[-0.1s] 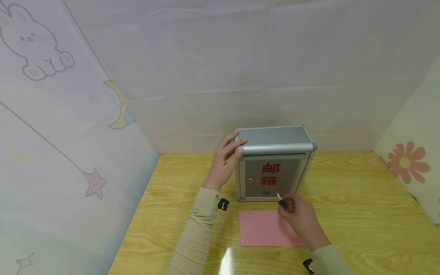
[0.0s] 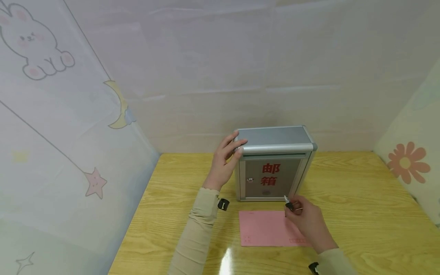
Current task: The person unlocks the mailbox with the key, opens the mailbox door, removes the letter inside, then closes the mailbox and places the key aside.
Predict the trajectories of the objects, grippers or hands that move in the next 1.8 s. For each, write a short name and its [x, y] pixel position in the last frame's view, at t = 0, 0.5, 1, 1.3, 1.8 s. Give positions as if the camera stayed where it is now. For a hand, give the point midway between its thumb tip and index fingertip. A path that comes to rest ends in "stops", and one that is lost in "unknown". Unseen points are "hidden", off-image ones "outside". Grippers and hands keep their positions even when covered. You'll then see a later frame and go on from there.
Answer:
bunch of black-headed keys: [290, 205] [313, 208] [317, 214] stops
right hand: [292, 207] [317, 210] [323, 215] stops

